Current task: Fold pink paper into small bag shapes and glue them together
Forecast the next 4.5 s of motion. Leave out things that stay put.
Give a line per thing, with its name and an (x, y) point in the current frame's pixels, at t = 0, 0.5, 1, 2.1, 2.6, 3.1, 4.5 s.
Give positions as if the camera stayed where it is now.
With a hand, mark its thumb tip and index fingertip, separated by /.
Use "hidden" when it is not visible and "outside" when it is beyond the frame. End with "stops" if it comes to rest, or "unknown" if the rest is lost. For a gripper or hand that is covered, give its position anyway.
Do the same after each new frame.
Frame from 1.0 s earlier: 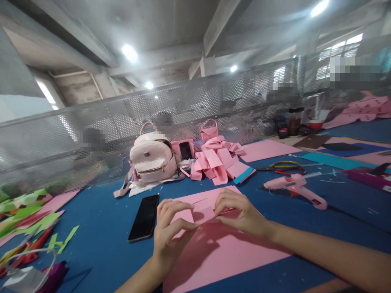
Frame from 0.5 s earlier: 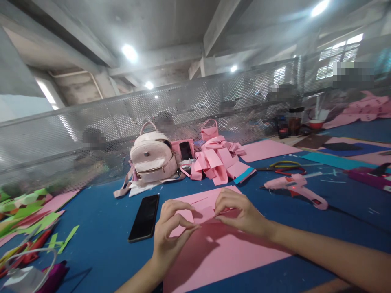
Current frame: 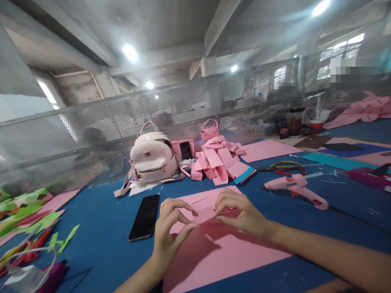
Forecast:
folded pink paper piece: (205, 212) (205, 211) (205, 212) (207, 208) (207, 207) (208, 200) (201, 200)
left hand: (197, 221)/(192, 228) (192, 217)/(201, 221) (195, 218)/(193, 229) (192, 231)/(185, 260) unknown
right hand: (214, 216)/(218, 219) (215, 215)/(218, 219) (214, 215)/(218, 218) (215, 213)/(218, 215) (214, 211)/(218, 213) (216, 205)/(219, 206) (209, 203)/(208, 210)

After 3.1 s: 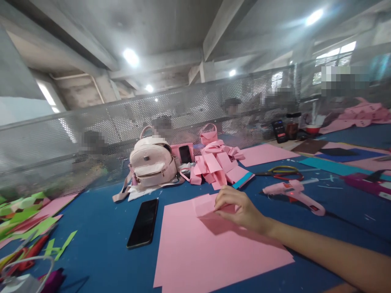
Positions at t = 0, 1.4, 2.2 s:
folded pink paper piece: (206, 206) (200, 206) (198, 203)
left hand: (185, 250)/(189, 248) (201, 215)/(196, 195) (197, 207)/(193, 192)
right hand: (215, 211)/(217, 213) (208, 209)/(207, 216) (207, 205)/(206, 210)

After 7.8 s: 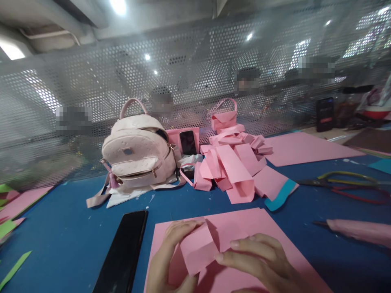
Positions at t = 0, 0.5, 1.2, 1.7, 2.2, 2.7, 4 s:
folded pink paper piece: (209, 244) (209, 241) (203, 219) (222, 264) (223, 254) (234, 276) (234, 281)
left hand: (202, 263)/(196, 226) (202, 250)/(197, 218) (195, 233)/(182, 208) (208, 269)/(204, 228) (189, 242)/(201, 221) (210, 255)/(214, 231) (210, 277)/(214, 239)

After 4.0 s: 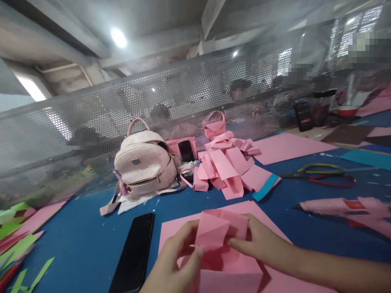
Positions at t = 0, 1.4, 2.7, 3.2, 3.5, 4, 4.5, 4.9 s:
folded pink paper piece: (223, 248) (207, 223) (213, 231) (215, 231) (215, 232) (217, 232) (210, 234) (207, 231)
left hand: (202, 239)/(207, 220) (192, 234)/(202, 238) unknown
right hand: (230, 241)/(219, 229) (227, 228)/(222, 215) (232, 252)/(223, 259) unknown

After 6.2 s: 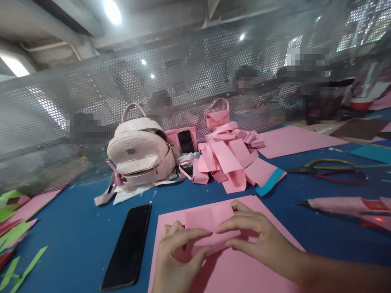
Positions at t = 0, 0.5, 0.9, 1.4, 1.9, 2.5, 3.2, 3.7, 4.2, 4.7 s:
folded pink paper piece: (211, 230) (209, 229) (208, 229) (209, 233) (207, 226) (206, 220) stops
left hand: (205, 243)/(208, 235) (212, 243)/(207, 234) (209, 246)/(209, 241) (205, 244)/(210, 251) (192, 235)/(204, 231) (189, 229)/(196, 227) (193, 232)/(199, 233) (195, 233)/(199, 226) (198, 232)/(202, 235) (200, 234)/(205, 244)
right hand: (224, 238)/(216, 235) (223, 237)/(218, 231) (224, 237)/(220, 238) (225, 240)/(224, 244) (224, 224)/(226, 229) (228, 220)/(229, 225) (225, 220)/(224, 223) (225, 220)/(227, 224) (225, 219)/(228, 224) (222, 226)/(225, 228)

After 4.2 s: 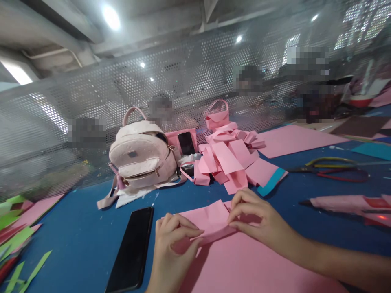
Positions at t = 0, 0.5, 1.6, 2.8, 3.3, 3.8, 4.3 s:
folded pink paper piece: (209, 222) (210, 222) (212, 230) (209, 226) (209, 224) (216, 237) (214, 234)
left hand: (200, 233)/(205, 237) (203, 236)/(208, 246) (208, 237)/(210, 248) (194, 231)/(201, 236) (201, 233)/(209, 238) (207, 246)/(219, 252) (199, 244)/(207, 257)
right hand: (227, 220)/(231, 225) (225, 227)/(227, 230) (219, 230)/(225, 236) (226, 213)/(232, 220) (223, 225)/(225, 231) (229, 232)/(231, 244) (231, 236)/(235, 242)

